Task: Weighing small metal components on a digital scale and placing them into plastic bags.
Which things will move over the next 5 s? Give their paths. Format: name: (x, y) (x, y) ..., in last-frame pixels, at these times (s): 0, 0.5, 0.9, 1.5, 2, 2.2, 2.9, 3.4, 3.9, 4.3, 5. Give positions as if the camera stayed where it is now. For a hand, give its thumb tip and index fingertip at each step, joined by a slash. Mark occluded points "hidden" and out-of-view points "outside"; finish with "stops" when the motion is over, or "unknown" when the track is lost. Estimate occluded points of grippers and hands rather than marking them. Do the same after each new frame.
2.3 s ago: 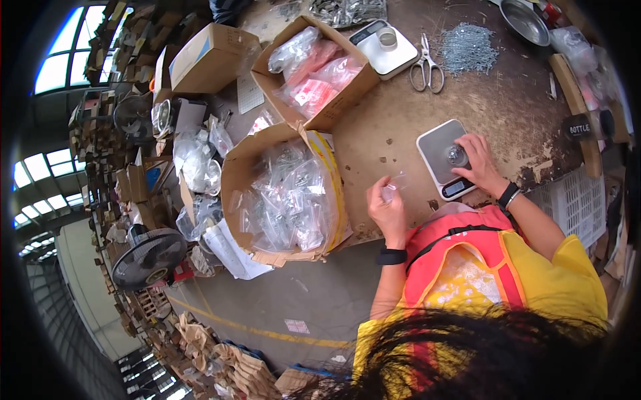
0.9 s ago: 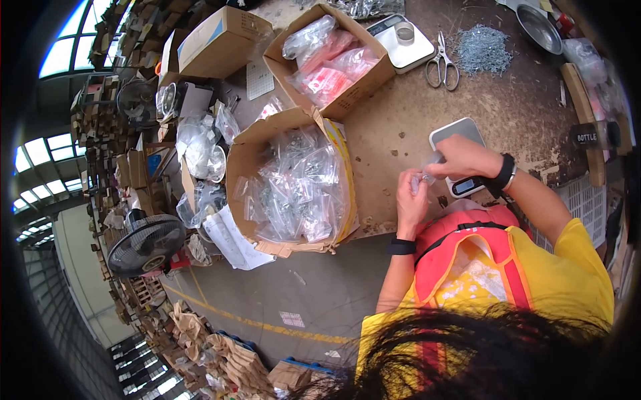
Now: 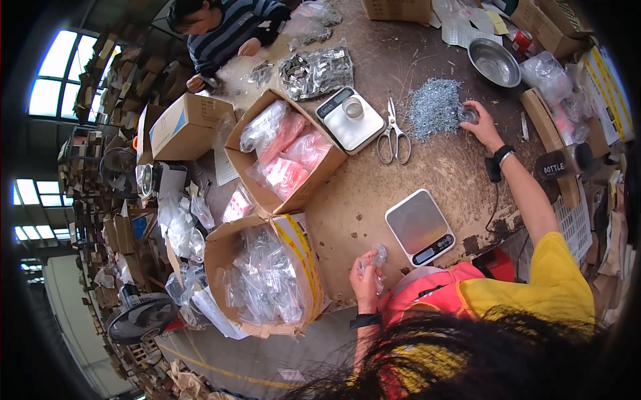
small clear measuring cup: (468, 115) (429, 210) (426, 215) (421, 223) stops
bunch of empty clear zip bags: (373, 276) (374, 277) (368, 272) (368, 261) (372, 259) (376, 259) (371, 263) (367, 267) (263, 327) (366, 285) (365, 278)
left hand: (372, 261)/(374, 256) (371, 261)/(372, 258) (371, 259)/(372, 259) (377, 253)/(377, 252) (382, 252)/(381, 251) (385, 253)/(384, 251) (380, 254)/(381, 253) (376, 257)/(378, 257) (263, 312)/(249, 312) (369, 266)/(367, 263) (365, 260)/(366, 258)
right hand: (463, 125)/(464, 104) (432, 220)/(430, 197) (406, 256)/(392, 249) (397, 253)/(397, 246) (395, 249)/(394, 240) (394, 252)/(393, 243) (392, 254)/(394, 249) (402, 249)/(404, 245) (455, 197)/(457, 194) (453, 131)/(464, 118) (470, 127)/(460, 122)

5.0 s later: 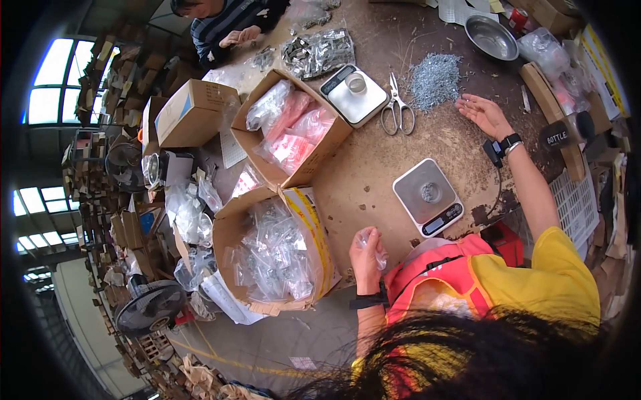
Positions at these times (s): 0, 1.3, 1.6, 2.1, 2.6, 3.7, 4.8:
small clear measuring cup: (430, 192) (428, 191) hidden hidden hidden (406, 221) (489, 106)
small clear zip bag: hidden hidden (400, 222) (416, 218) (406, 213) (393, 223) (376, 231)
bunch of empty clear zip bags: (375, 250) (392, 245) (404, 246) (387, 222) (391, 223) (385, 235) (365, 244)
left hand: (374, 230)/(375, 229) (386, 223)/(387, 220) (408, 223)/(408, 215) (402, 214)/(401, 212) (409, 212)/(404, 213) (388, 223)/(385, 224) (369, 233)/(371, 226)
right hand: (472, 100)/(462, 95) (429, 200)/(421, 179) (404, 206)/(406, 201) (406, 201)/(406, 194) (410, 208)/(421, 204) (404, 232)/(399, 208) (481, 116)/(489, 102)

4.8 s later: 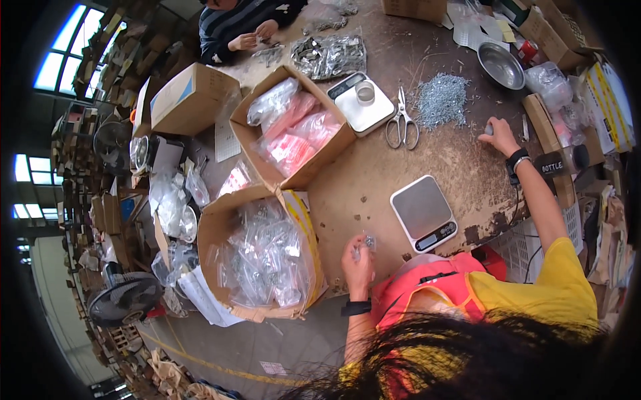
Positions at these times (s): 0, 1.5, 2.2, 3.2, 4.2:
small clear measuring cup: (490, 129) (423, 206) stops
small clear zip bag: (370, 242) (385, 239) (389, 234) hidden hidden
bunch of empty clear zip bags: (357, 254) (367, 249) (372, 247) (249, 312) (382, 250)
left hand: (362, 244)/(364, 236) (378, 240)/(376, 238) (380, 235)/(379, 234) (246, 291)/(241, 291) (377, 233)/(371, 227)
right hand: (481, 137)/(490, 125) (396, 239)/(395, 235) (397, 229)/(396, 220) (449, 179)/(450, 176) (407, 219)/(411, 220)

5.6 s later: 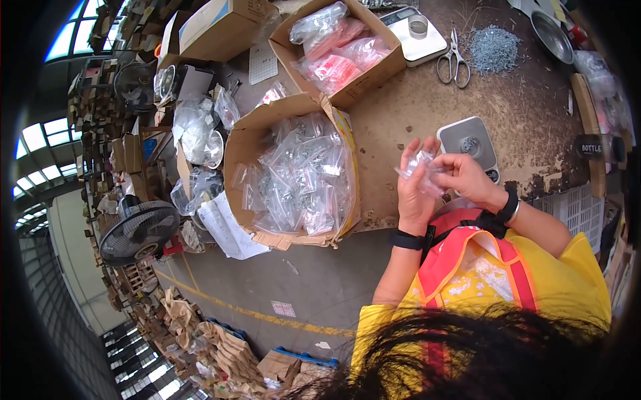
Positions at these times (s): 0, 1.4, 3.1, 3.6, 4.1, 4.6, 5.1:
small clear measuring cup: (470, 146) (470, 146) (470, 146) (467, 155) (454, 171) (459, 148) hidden
small clear zip bag: (433, 180) (443, 158) (408, 176) (403, 157) (427, 166) (439, 168) (419, 175)
bunch of empty clear zip bags: (416, 167) (424, 172) (404, 185) (413, 178) (430, 186) (428, 180) (405, 189)
left hand: (418, 158)/(418, 143) (445, 163)/(438, 165) (418, 174)/(413, 175) (417, 169)/(412, 169) (434, 178)/(432, 174) (436, 178)/(433, 169) (412, 185)/(410, 175)
right hand: (434, 179)/(429, 175) (442, 147)/(448, 155) (463, 177)/(472, 171) (468, 167)/(468, 140) (449, 184)/(453, 161) (450, 161)/(463, 150) (533, 76)/(534, 58)

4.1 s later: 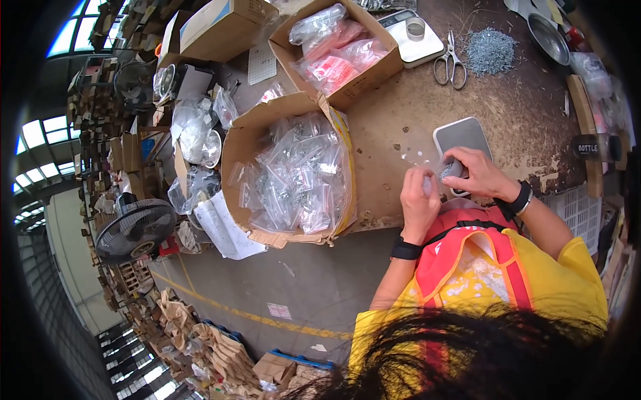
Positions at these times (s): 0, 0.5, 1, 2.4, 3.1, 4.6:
small clear measuring cup: (451, 170) (456, 147) hidden (466, 145) stops
small clear zip bag: (424, 165) (436, 168) (416, 175) (423, 181) (424, 176) (400, 181)
bunch of empty clear zip bags: (427, 185) (425, 180) (402, 188) (403, 186) (405, 187) (368, 210)
left hand: (431, 177)/(429, 172) (433, 177)/(431, 168) (409, 185)/(407, 175) (415, 183)/(415, 183) (417, 177)/(415, 176) (368, 187)/(368, 182)
right hand: (446, 182)/(450, 160) (447, 160)/(460, 149) (530, 78)/(531, 60) (450, 187)/(440, 176) (438, 172)/(435, 162) (490, 137)/(491, 135)

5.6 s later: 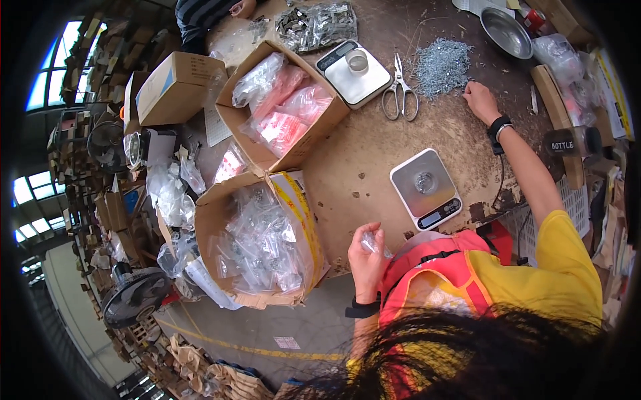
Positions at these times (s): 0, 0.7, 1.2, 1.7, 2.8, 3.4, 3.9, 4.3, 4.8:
small clear measuring cup: (425, 182) (425, 182) hidden hidden (425, 182) (406, 224) (448, 164) (469, 127) hidden
small clear zip bag: hidden (395, 231) (399, 220) (398, 207) (366, 222) (392, 222) (392, 227) (383, 219) (387, 219)
bunch of empty clear zip bags: (373, 243) (375, 225) (377, 234) (372, 232) (359, 235) (385, 235) (389, 236) (368, 232) (369, 237)
left hand: (381, 231)/(377, 226) (386, 214)/(379, 202) (397, 227)/(391, 222) (387, 218)/(385, 213) (364, 222)/(360, 221) (389, 222)/(384, 221) (396, 225)/(391, 219) (378, 223)/(376, 212) (381, 225)/(379, 219)
right hand: (466, 95)/(471, 93) (398, 223)/(403, 219) (401, 211)/(404, 210) (409, 193)/(412, 193) (427, 195)/(426, 168) (405, 236)/(403, 208) (387, 214)/(410, 197) (458, 128)/(467, 123) (480, 53)/(475, 37)

